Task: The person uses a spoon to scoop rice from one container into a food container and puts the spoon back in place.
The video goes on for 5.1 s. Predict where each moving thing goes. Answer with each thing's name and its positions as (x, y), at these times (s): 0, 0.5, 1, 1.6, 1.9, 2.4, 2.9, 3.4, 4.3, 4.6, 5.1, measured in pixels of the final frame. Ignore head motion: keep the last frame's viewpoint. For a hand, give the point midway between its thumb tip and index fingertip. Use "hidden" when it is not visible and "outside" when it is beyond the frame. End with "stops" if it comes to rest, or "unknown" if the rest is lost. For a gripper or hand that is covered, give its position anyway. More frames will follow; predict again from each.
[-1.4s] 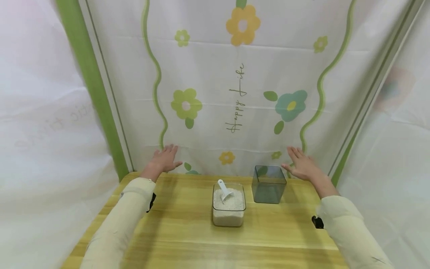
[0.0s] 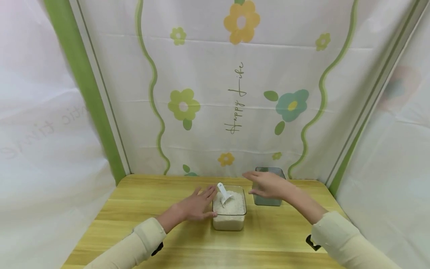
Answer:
white plastic scoop: (224, 194) (224, 194) (225, 197) (235, 190) (235, 191) (234, 193) (239, 198) (239, 200) (241, 194) (244, 189) (257, 183)
right hand: (247, 185) (220, 192) (227, 193) (245, 187) (244, 188) (243, 195) (245, 201) (250, 204) (255, 202) (258, 198) (272, 192)

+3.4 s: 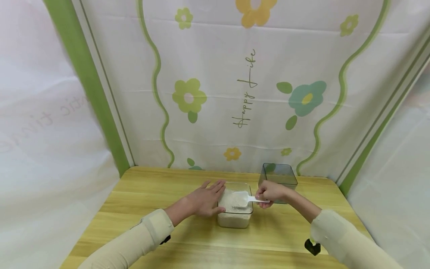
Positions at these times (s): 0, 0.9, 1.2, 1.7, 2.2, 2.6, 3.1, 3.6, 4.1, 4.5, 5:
white plastic scoop: (246, 199) (248, 193) (252, 188) (266, 182) (290, 176) (299, 173) (299, 172) (296, 172) (295, 170) stops
right hand: (258, 204) (263, 203) (266, 198) (282, 193) (305, 188) (312, 185) (312, 183) (309, 182) stops

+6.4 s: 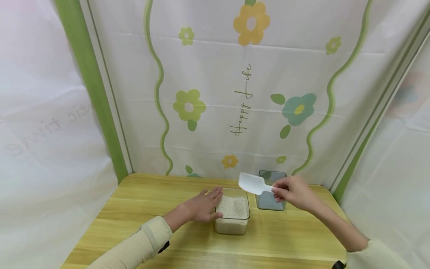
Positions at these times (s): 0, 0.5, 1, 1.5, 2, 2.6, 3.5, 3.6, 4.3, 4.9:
white plastic scoop: (258, 185) (246, 197) (239, 197) (239, 201) (240, 202) (238, 207) (244, 200) (245, 198) (258, 191) (281, 182)
right hand: (273, 196) (260, 203) (254, 201) (250, 206) (249, 207) (250, 214) (256, 212) (257, 211) (270, 204) (294, 195)

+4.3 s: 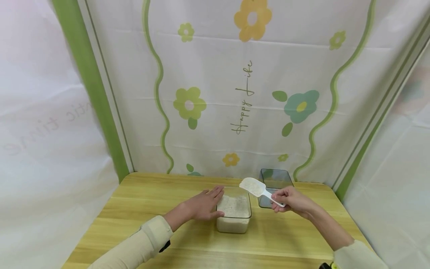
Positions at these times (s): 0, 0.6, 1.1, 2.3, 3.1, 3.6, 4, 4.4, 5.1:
white plastic scoop: (259, 190) (283, 181) (292, 176) (289, 176) (286, 176) (288, 175) (285, 179) (266, 190) (246, 198)
right hand: (272, 203) (296, 194) (302, 190) (300, 190) (303, 187) (304, 183) (299, 191) (281, 199) (258, 201)

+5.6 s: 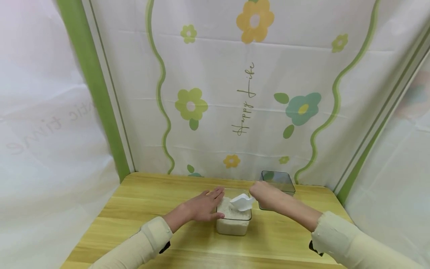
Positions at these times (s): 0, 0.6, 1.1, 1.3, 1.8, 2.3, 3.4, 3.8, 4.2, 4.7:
white plastic scoop: (245, 202) (239, 191) (234, 197) (236, 200) (245, 204) (242, 209) (248, 202) (252, 198) (257, 197) (271, 193)
right hand: (261, 199) (252, 192) (245, 196) (246, 198) (253, 205) (255, 214) (263, 212) (266, 208) (273, 209) (285, 205)

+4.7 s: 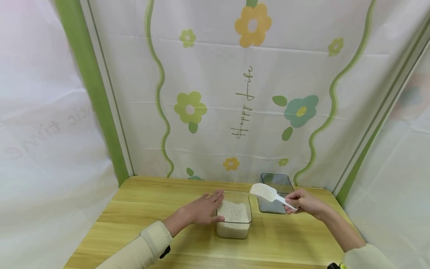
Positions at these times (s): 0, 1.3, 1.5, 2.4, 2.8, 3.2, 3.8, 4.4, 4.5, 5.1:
white plastic scoop: (271, 195) (288, 182) (287, 182) (284, 182) (284, 182) (284, 178) (280, 176) (253, 194) (251, 195) (242, 199)
right hand: (285, 207) (302, 193) (300, 193) (298, 192) (300, 192) (304, 189) (295, 186) (271, 201) (268, 201) (259, 202)

